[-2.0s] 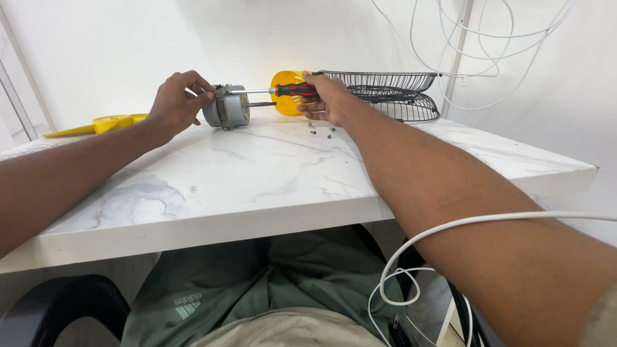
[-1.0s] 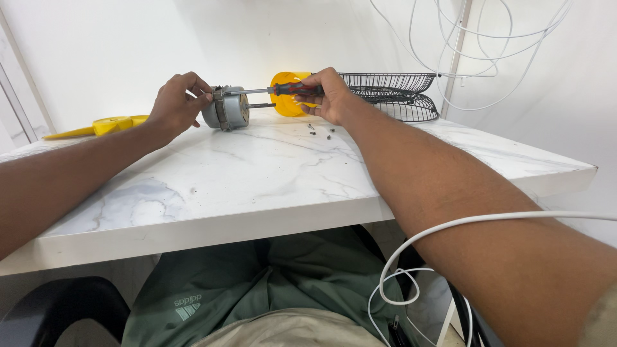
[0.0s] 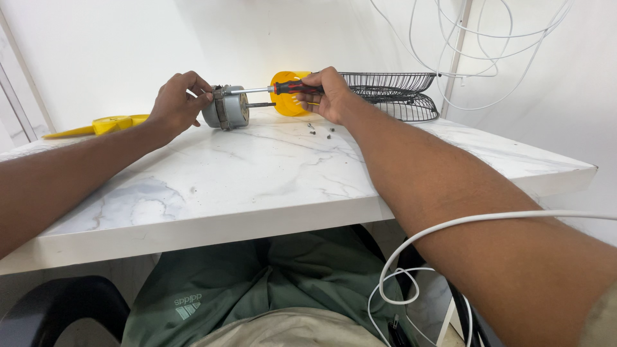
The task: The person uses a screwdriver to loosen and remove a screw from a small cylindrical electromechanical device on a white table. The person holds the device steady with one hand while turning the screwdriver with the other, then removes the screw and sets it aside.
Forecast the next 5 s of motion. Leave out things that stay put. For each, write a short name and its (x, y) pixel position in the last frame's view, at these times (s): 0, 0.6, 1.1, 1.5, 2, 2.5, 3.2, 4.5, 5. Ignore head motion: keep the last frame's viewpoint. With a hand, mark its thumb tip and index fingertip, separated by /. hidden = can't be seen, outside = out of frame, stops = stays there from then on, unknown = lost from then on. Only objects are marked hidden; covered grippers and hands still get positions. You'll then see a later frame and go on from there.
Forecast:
right hand: (305, 76)/(302, 81) (302, 71)/(308, 94) (305, 76)/(304, 93) (301, 71)/(306, 94) (302, 78)/(302, 89) (306, 76)/(304, 84) (313, 67)/(307, 85) (310, 69)/(304, 89) (312, 81)/(310, 98)

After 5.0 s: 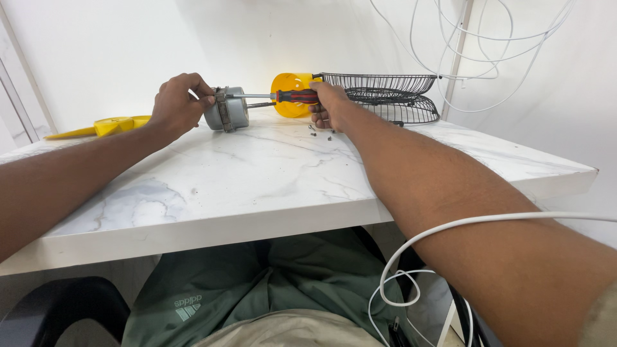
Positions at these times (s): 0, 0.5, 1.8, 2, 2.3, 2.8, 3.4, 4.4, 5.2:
right hand: (312, 83)/(310, 99) (310, 75)/(307, 89) (310, 71)/(307, 80) (310, 83)/(307, 97) (311, 74)/(308, 87) (318, 66)/(317, 78) (313, 76)/(309, 88) (308, 75)/(304, 88) (308, 71)/(305, 81)

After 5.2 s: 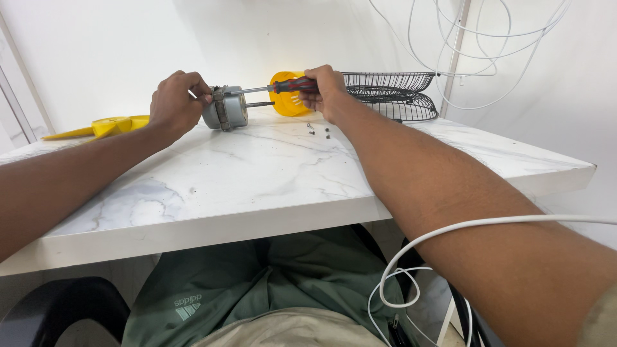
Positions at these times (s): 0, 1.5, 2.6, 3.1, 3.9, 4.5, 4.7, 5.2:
right hand: (307, 70)/(304, 80) (313, 73)/(309, 91) (300, 68)/(300, 77) (307, 71)/(306, 75) (305, 67)/(306, 90) (305, 77)/(306, 80) (303, 79)/(304, 90) (302, 77)/(304, 96)

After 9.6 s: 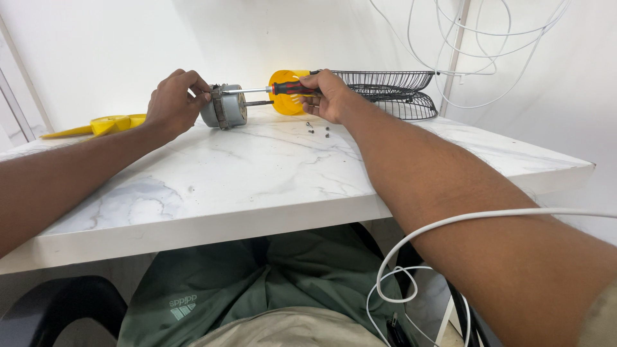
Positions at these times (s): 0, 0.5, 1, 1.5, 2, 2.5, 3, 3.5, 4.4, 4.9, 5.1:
right hand: (300, 76)/(298, 81) (297, 78)/(300, 89) (302, 76)/(303, 90) (305, 68)/(303, 79) (308, 63)/(302, 78) (311, 70)/(305, 93) (311, 79)/(312, 95) (312, 68)/(316, 87) (307, 60)/(300, 75) (308, 63)/(302, 77) (312, 75)/(311, 95)

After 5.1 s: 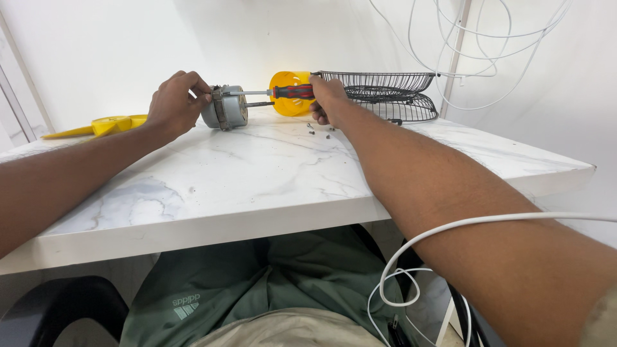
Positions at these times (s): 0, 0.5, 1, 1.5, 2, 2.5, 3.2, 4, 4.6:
right hand: (312, 76)/(311, 96) (307, 74)/(302, 92) (304, 68)/(300, 79) (312, 63)/(301, 82) (319, 71)/(306, 91) (312, 75)/(310, 91) (304, 74)/(304, 70) (309, 69)/(309, 84) (309, 61)/(309, 70)

